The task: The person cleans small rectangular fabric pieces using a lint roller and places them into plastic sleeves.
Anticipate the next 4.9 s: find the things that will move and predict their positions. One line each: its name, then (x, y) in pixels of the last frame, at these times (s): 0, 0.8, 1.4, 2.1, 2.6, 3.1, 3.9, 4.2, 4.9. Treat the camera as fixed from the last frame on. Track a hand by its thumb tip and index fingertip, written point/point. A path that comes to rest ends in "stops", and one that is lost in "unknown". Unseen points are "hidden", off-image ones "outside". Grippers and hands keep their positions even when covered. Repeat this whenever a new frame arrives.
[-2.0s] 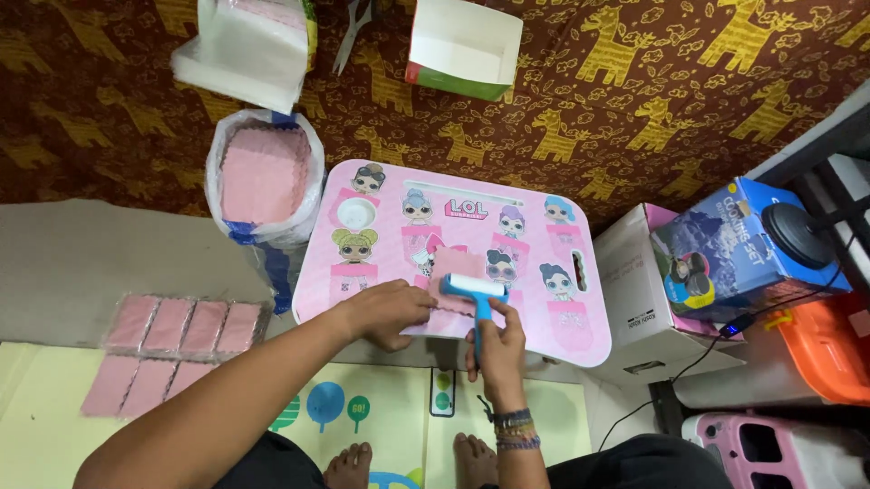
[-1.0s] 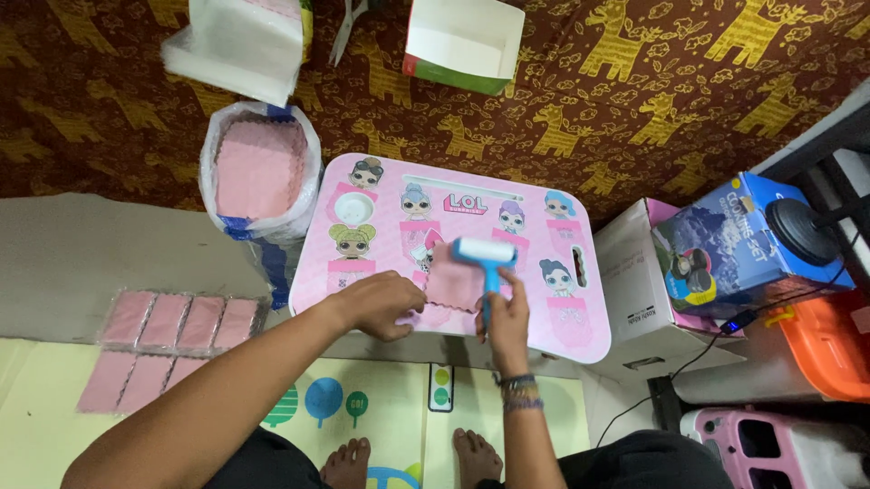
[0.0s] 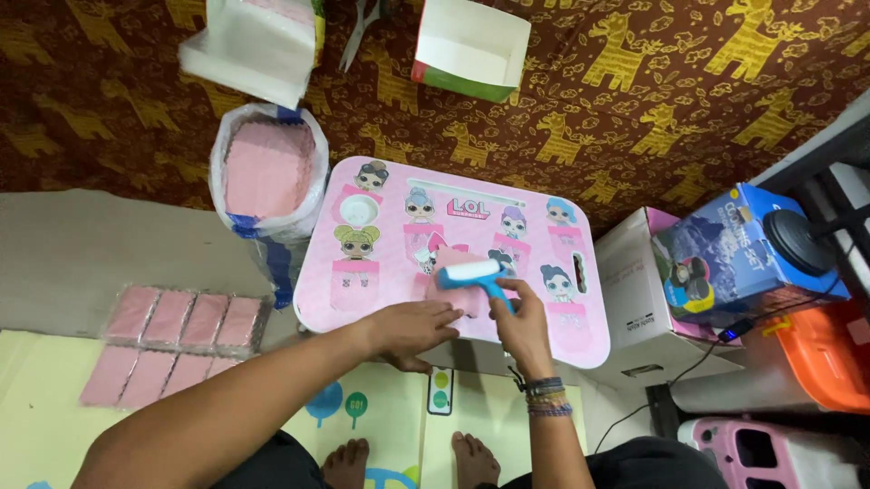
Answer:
blue lint roller: (484, 283) (458, 253) (469, 321) (486, 290) (489, 297) (496, 329) (455, 284) (476, 322) (469, 284)
left hand: (423, 374)/(455, 332) (425, 363)/(448, 338) (417, 309)/(399, 306) (415, 334)/(422, 316) (418, 326)/(412, 317) (416, 324)/(411, 315) (385, 284)/(379, 271) (389, 286)/(384, 273) (409, 339)/(413, 330)
right hand: (494, 301)/(497, 283) (468, 269)/(474, 253) (467, 352)/(476, 332) (487, 310)/(495, 296) (487, 322)/(498, 307) (501, 357)/(509, 338) (468, 304)/(471, 285) (491, 342)/(491, 325) (474, 306)/(481, 290)

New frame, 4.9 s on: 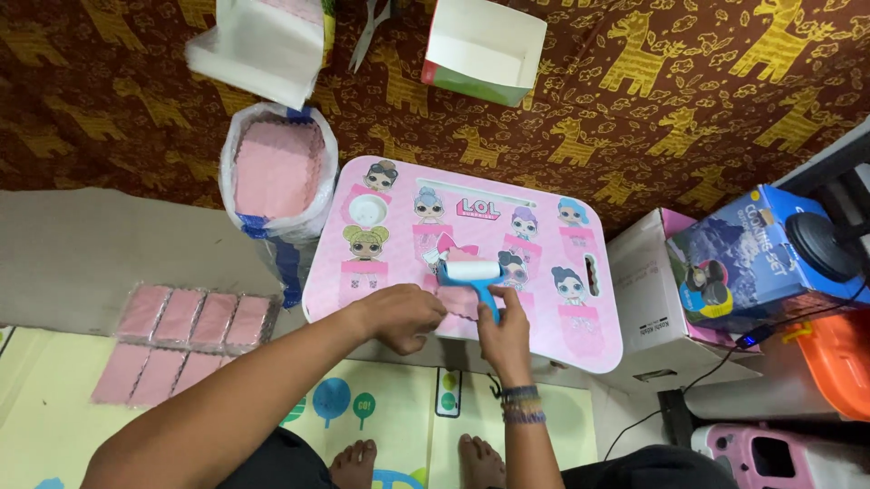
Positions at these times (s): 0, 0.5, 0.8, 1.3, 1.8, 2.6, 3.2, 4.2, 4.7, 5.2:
blue lint roller: (477, 284) (471, 255) (466, 259) (602, 159) (489, 77) (486, 85) stops
pink fabric piece: (461, 288) (461, 288) (461, 288) (461, 288) (461, 288) (471, 289) (467, 306) (470, 289) stops
left hand: (417, 340)/(421, 331) (418, 346)/(424, 337) (418, 338)/(428, 324) (418, 335)/(432, 319) (420, 332)/(433, 315) (419, 330)/(431, 315) (425, 339)/(453, 309) (449, 302)/(433, 300) (449, 304)/(429, 304) (446, 302)/(444, 267)
right hand: (483, 307)/(489, 291) (468, 274)/(480, 261) (471, 263)/(459, 265) (586, 171)/(573, 169) (485, 111)/(471, 106) (464, 340)/(467, 284) (486, 346)/(473, 316) (483, 300)/(489, 279) (482, 301)/(489, 278) (485, 301)/(492, 296)

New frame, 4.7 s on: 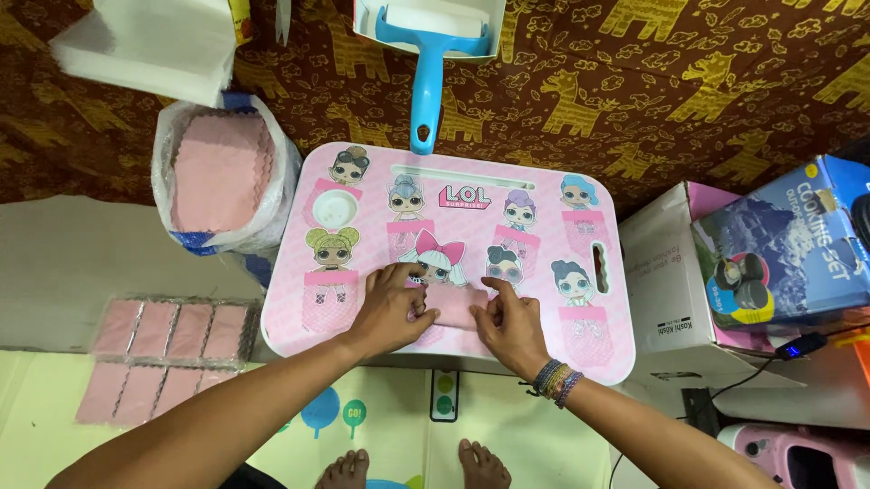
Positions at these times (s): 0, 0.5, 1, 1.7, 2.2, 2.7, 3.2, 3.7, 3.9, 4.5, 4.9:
blue lint roller: (431, 58) (431, 58) (431, 58) (431, 58) (431, 58) (431, 58) (431, 58) (430, 63) (433, 39) (484, 294) (464, 281)
left hand: (434, 317)/(412, 319) (432, 315)/(428, 274) (435, 336)/(419, 306) (404, 371)/(428, 323) (398, 368)/(419, 328) (399, 372)/(452, 342) (410, 381)/(451, 334) (417, 347)/(440, 341) (410, 372)/(440, 343) (402, 372)/(425, 344) (402, 374)/(424, 347)
right hand: (473, 312)/(482, 284) (476, 313)/(484, 307) (450, 312)/(467, 268) (463, 319)/(454, 265) (448, 362)/(427, 311) (473, 326)/(477, 275) (497, 178)/(479, 177) (445, 85)/(425, 93) (465, 113)/(449, 104) (523, 291)/(519, 289) (498, 280)/(493, 276)

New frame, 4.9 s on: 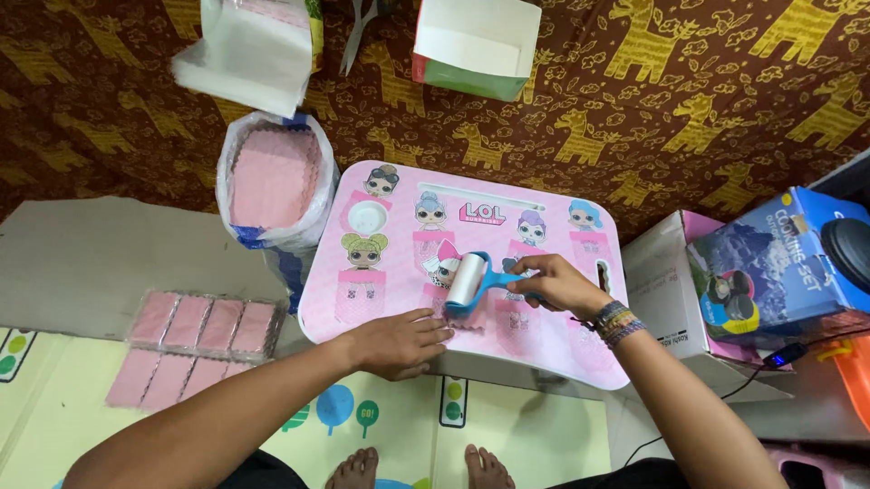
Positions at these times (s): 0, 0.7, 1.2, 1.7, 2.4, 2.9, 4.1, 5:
blue lint roller: (484, 281) (499, 303) (477, 298) (495, 316) (523, 268) (488, 295) (476, 272) (491, 332)
left hand: (422, 369)/(443, 346) (406, 333)/(416, 314) (404, 330)/(414, 313) (405, 325)/(415, 310) (439, 369)/(455, 338) (455, 377)/(460, 341) (453, 399)/(486, 340) (441, 400)/(466, 391)
right hand: (512, 284)/(507, 282) (530, 312)/(525, 307) (503, 307)/(499, 300) (525, 323)/(521, 317) (545, 285)/(542, 265) (501, 308)/(501, 294) (486, 285)/(488, 271) (502, 353)/(504, 333)

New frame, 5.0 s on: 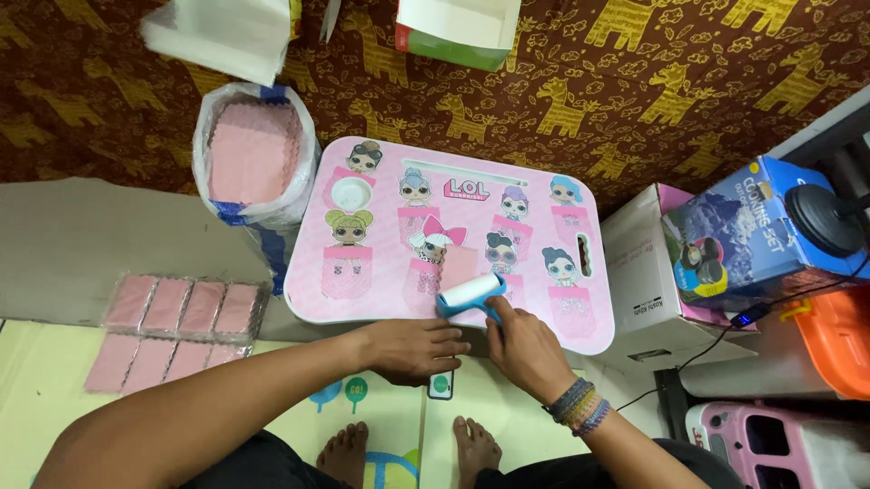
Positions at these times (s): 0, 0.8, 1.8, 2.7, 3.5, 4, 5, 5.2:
blue lint roller: (478, 302) (455, 248) (509, 216) (465, 67) (464, 58) stops
clear plastic sleeve: hidden hidden hidden hidden hidden hidden (487, 294) (478, 267)
left hand: (430, 370)/(455, 360) (440, 363)/(467, 316) (408, 338)/(431, 284) (395, 340)/(419, 280) (321, 179)/(320, 178) (219, 72)/(236, 30) (470, 304)/(470, 303) (451, 256)/(451, 253)
right hand: (490, 321)/(491, 302) (463, 263)/(462, 248) (534, 207)/(509, 216) (489, 70)/(452, 89) (517, 314)/(517, 272) (516, 305)/(509, 275) (502, 270)/(489, 268) (520, 259)/(484, 288)

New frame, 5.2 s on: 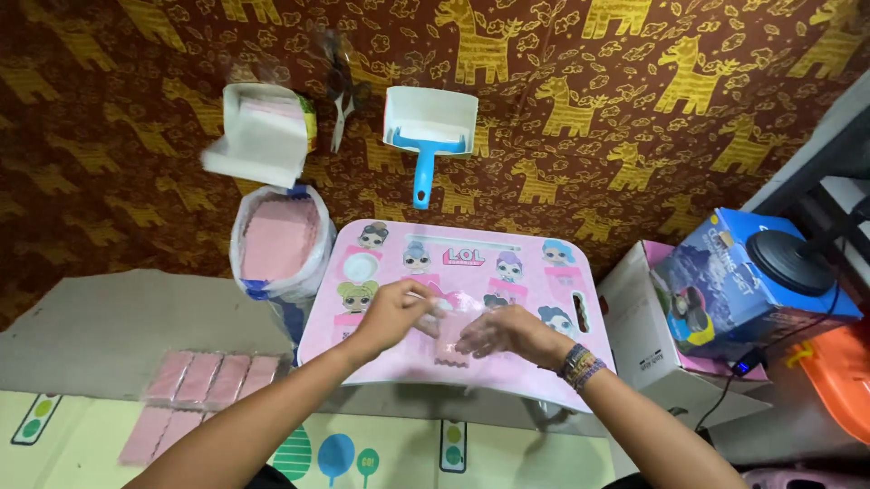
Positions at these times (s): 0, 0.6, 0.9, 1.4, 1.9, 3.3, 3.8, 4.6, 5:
pink fabric piece: (454, 338) (454, 338) (454, 338) (445, 355) (436, 374) (488, 291) (483, 302) (470, 300) (458, 294)
clear plastic sleeve: (459, 315) (460, 321) (464, 313) (453, 298) (440, 297) (461, 291) (464, 298) (459, 300) (444, 295)
left hand: (435, 307)/(437, 305) (444, 326)/(447, 317) (430, 312)/(434, 312) (420, 297)/(425, 295) (417, 298)/(419, 294) (437, 300)/(439, 294) (441, 301)/(448, 290) (439, 299)/(454, 285) (440, 292)/(462, 286)
right hand: (493, 305)/(466, 334) (480, 322)/(483, 327) (506, 284)/(492, 308) (406, 372)/(425, 323) (453, 388)/(450, 377) (500, 297)/(502, 284) (498, 302)/(490, 289) (488, 302)/(490, 288) (493, 276)/(481, 290)

